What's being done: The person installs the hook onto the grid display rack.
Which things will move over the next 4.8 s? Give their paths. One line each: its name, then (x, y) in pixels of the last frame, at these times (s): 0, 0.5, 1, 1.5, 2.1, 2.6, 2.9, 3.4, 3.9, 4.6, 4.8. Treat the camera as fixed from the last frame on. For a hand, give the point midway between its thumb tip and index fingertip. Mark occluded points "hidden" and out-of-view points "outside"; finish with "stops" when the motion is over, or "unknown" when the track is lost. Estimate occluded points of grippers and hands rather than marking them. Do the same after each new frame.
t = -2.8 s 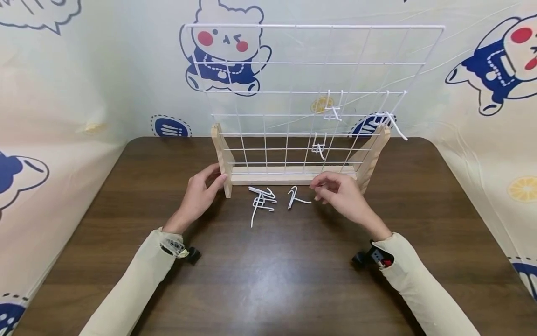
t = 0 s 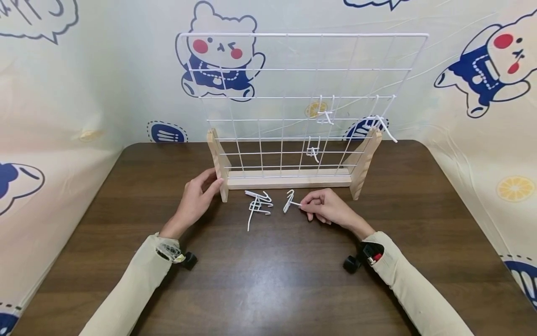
short white wire hook: (290, 202) (290, 201) (291, 201) (291, 200) (298, 185) (294, 183) (287, 183) (276, 171) (270, 160) (267, 165) (262, 164)
right hand: (293, 208) (293, 207) (293, 206) (295, 206) (302, 192) (295, 192) (288, 191) (277, 180) (270, 167) (265, 169) (259, 169)

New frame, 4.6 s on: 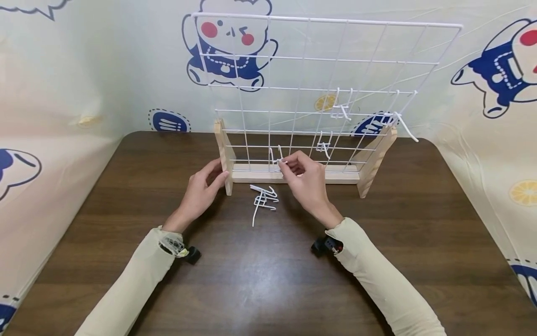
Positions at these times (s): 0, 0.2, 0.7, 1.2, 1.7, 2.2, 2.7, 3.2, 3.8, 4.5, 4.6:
short white wire hook: (276, 160) (271, 159) (275, 151) (287, 148) (282, 156) stops
right hand: (273, 163) (267, 163) (269, 159) (280, 156) (270, 168) (272, 165) (271, 176) (267, 196) (271, 194) (265, 204) (264, 203)

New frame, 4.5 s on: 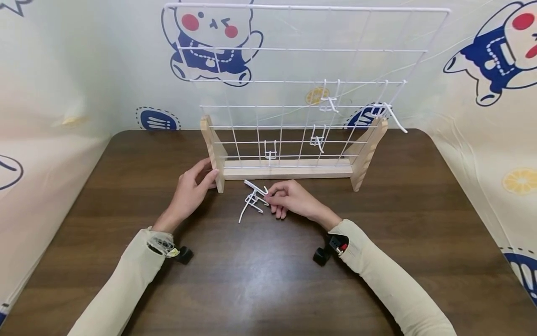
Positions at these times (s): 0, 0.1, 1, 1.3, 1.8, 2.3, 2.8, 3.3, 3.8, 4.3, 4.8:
long white wire hook: (254, 190) (254, 191) (279, 185) (293, 183) (321, 186) (316, 184) (314, 185) (312, 188) (313, 191) (312, 193) (312, 185)
short white wire hook: (253, 203) (253, 203) (271, 208) (285, 211) (300, 212) stops
right hand: (257, 200) (256, 199) (283, 183) (298, 178) (328, 178) (324, 177) (310, 205) (321, 209) (323, 210) (327, 207) (329, 199)

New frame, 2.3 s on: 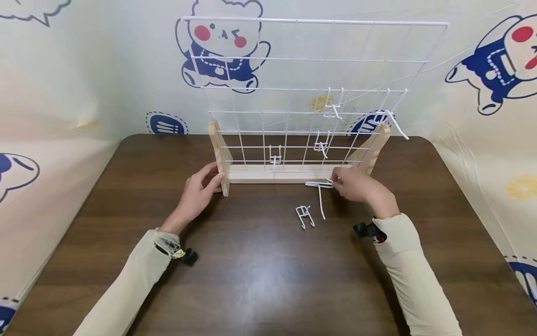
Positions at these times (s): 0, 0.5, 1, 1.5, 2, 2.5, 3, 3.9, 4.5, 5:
long white wire hook: (320, 189) (318, 190) (316, 192) (317, 195) (316, 198) (315, 189) (314, 180) (309, 108) (311, 72) (310, 79)
right hand: (327, 182) (313, 210) (324, 213) (326, 214) (330, 211) (332, 204) (331, 197) (324, 133) (324, 90) (316, 102)

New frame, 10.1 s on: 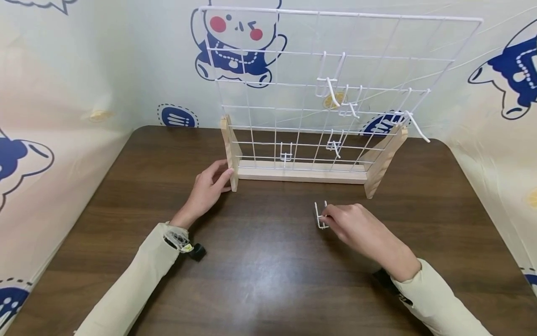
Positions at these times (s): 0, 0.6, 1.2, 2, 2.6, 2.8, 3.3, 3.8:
short white wire hook: (321, 217) (315, 213) (308, 211) (291, 194) (277, 170) (277, 161) (272, 140) (257, 111)
right hand: (317, 221) (313, 220) (305, 219) (289, 205) (278, 183) (277, 174) (269, 156) (254, 129)

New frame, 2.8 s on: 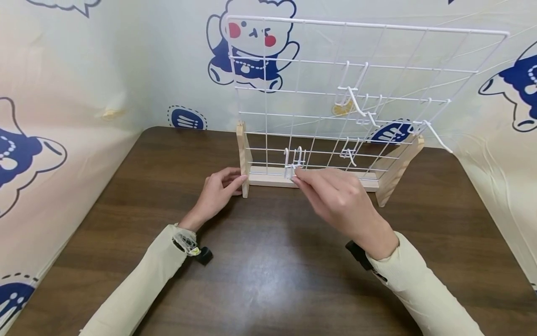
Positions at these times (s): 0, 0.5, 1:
short white wire hook: (292, 165) (289, 145) (278, 116)
right hand: (288, 179) (281, 160) (268, 134)

